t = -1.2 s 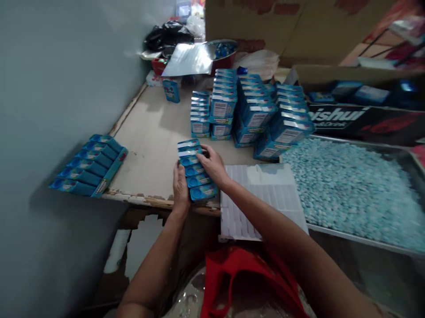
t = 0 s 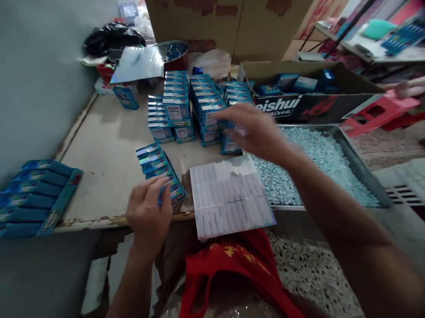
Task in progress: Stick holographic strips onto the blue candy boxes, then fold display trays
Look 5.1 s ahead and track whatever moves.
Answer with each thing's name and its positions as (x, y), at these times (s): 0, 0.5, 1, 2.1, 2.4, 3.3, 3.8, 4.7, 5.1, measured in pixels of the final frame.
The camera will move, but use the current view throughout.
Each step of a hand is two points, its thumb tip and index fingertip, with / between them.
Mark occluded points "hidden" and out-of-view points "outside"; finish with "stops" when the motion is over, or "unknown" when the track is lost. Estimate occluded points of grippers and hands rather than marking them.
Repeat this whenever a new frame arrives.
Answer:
white sheet of holographic strips: (230, 197) (234, 201) (229, 201) (231, 206) stops
holographic strip: hidden hidden hidden (225, 164) (218, 173) (148, 174) (155, 169) stops
holographic strip: hidden hidden hidden (253, 193) (243, 197) (176, 192) (171, 185) (143, 187) (145, 188)
left hand: (169, 186)/(169, 178) (212, 167)/(212, 168) (212, 165)/(215, 168) (208, 164)/(220, 169) (213, 172)/(213, 177) (141, 172)/(140, 181) (147, 175)/(147, 187) (144, 191)/(140, 194) (143, 193)/(136, 195)
right hand: (227, 127)/(211, 117) (249, 162)/(244, 162) (226, 175)/(217, 166) (237, 158)/(239, 163) (227, 165)/(228, 169) (154, 169)/(161, 172) (155, 160)/(166, 161) (146, 176)/(161, 162) (152, 177)/(162, 169)

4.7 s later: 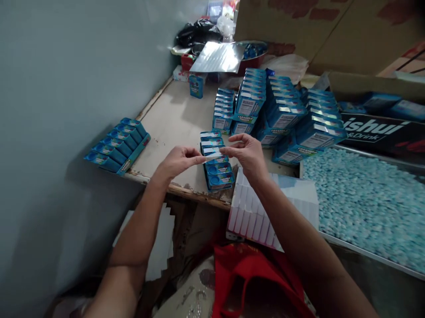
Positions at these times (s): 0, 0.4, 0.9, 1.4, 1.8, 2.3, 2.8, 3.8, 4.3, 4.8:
white sheet of holographic strips: (272, 210) (272, 210) (272, 210) (272, 210) (272, 210) (270, 206) (273, 204) (279, 201) (277, 207) (277, 207)
holographic strip: hidden hidden hidden hidden hidden hidden hidden (311, 169) (309, 172) (218, 163)
holographic strip: hidden hidden hidden hidden hidden hidden hidden (347, 211) (342, 206) (239, 180)
left hand: (211, 160)/(204, 162) (205, 163)/(199, 162) (204, 162)/(198, 165) (207, 163)/(199, 167) (203, 154)/(193, 155) (275, 171)/(271, 169) (284, 167)/(281, 169) (293, 159)/(290, 163) (310, 175)/(290, 176) (218, 165)/(208, 169)
right hand: (218, 148)/(229, 141) (216, 151)/(224, 148) (217, 154)/(223, 149) (217, 157)/(226, 148) (233, 154)/(234, 142) (310, 189)/(305, 182) (295, 179)/(287, 165) (337, 175)/(335, 183) (322, 171)/(319, 178) (227, 161)/(232, 167)

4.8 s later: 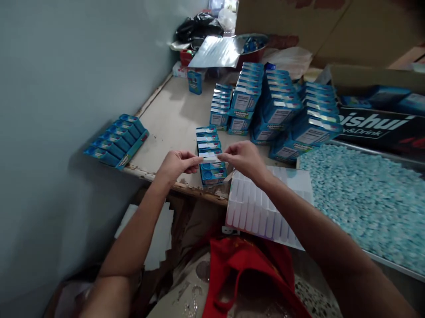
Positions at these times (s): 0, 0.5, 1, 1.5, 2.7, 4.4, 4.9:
display tray of blue candy boxes: (211, 156) (211, 156) (211, 156) (211, 156) (211, 156) hidden (190, 115)
display tray of blue candy boxes: (118, 141) (118, 141) (118, 141) (118, 141) (118, 141) (118, 141) (153, 152)
holographic strip: (230, 176) (224, 179) (223, 178) (230, 172) (208, 175) hidden hidden
left hand: (209, 160)/(200, 164) (202, 165)/(194, 170) (201, 166)/(195, 171) (198, 163)/(191, 167) (200, 176)/(195, 182) (171, 151)/(159, 142) unknown
right hand: (219, 157)/(224, 163) (215, 161)/(218, 166) (213, 162)/(219, 165) (216, 151)/(229, 156) (216, 172)/(222, 164) unknown

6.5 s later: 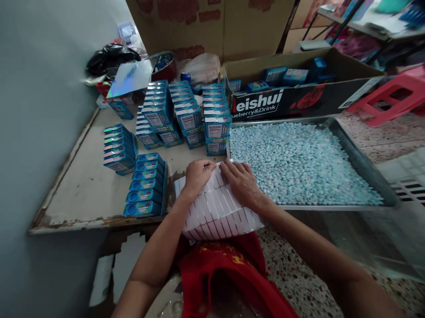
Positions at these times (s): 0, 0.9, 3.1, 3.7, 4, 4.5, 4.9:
holographic strip: hidden (217, 166) (147, 162) stops
holographic strip: hidden hidden (168, 179) (134, 166) (130, 171) (132, 176) (136, 176)
left hand: (216, 164)/(218, 167) (202, 161)/(212, 168) (141, 179)/(139, 173) (127, 183)/(133, 180) (132, 175)/(141, 178) (131, 176)/(129, 181) (135, 176)/(132, 181)
right hand: (227, 174)/(219, 165) (225, 160)/(232, 165) (154, 157)/(163, 162) (139, 154)/(150, 149) (129, 161)/(144, 154) (140, 169)/(147, 165) (144, 171)/(149, 166)

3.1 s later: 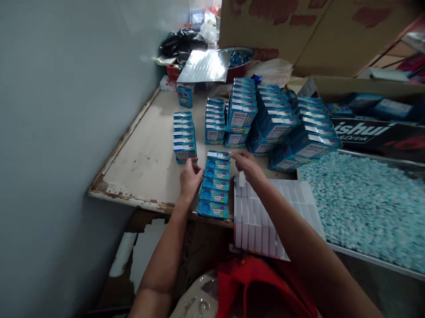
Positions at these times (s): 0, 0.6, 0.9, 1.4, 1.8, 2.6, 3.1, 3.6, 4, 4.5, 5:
display tray of blue candy boxes: (215, 185) (215, 185) (215, 185) (215, 185) (215, 185) (226, 186) (227, 182) stops
white sheet of holographic strips: (276, 218) (276, 218) (276, 218) (276, 218) (276, 218) (276, 218) (269, 211) (277, 207) (278, 210) (272, 212) (282, 218)
holographic strip: (242, 178) (243, 159) (233, 163) (216, 166) (215, 166) (221, 165) stops
holographic strip: hidden hidden hidden hidden hidden hidden hidden hidden hidden outside (389, 213)
left hand: (203, 168)/(200, 161) (211, 172)/(209, 169) (229, 167)/(225, 170) (211, 165)/(205, 169) (210, 165)/(204, 169) (214, 168)/(205, 175) (287, 182)/(282, 178) (321, 173)/(317, 174) (321, 174)/(317, 177) (327, 171)/(318, 170) (345, 204)/(311, 196)
right hand: (229, 150)/(235, 158) (253, 148)/(256, 144) (244, 152)/(250, 149) (226, 161)/(232, 158) (224, 164)/(230, 159) (229, 164)/(234, 156) (287, 210)/(286, 208) (335, 177)/(324, 170) (336, 186)/(323, 175) (410, 203)/(404, 208) (368, 194)/(366, 199)

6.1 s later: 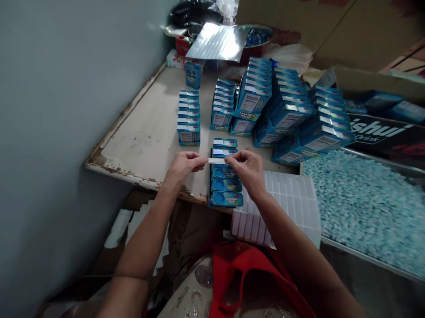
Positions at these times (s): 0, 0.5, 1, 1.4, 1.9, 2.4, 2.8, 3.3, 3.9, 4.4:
display tray of blue candy boxes: (225, 174) (225, 174) (223, 168) (216, 162) stops
white sheet of holographic strips: (277, 210) (277, 210) (277, 210) (277, 210) (302, 210) (304, 209) (291, 178) (282, 191) (282, 192) (284, 189)
left hand: (210, 160)/(205, 163) (208, 166)/(199, 167) (206, 173)/(205, 162) (184, 164)/(186, 156) (176, 230)/(170, 229) (294, 221)/(271, 190) (280, 208)/(271, 207) (294, 204)/(290, 194) (317, 212)/(311, 215) (314, 216)/(310, 215)
right hand: (228, 158)/(229, 164) (233, 159)/(239, 154) (233, 167)/(226, 155) (240, 174)/(240, 159) (355, 216)/(357, 219) (328, 267)/(312, 270) (311, 250)/(310, 227) (326, 205)/(318, 196) (332, 225)/(325, 220) (338, 222)/(332, 225)

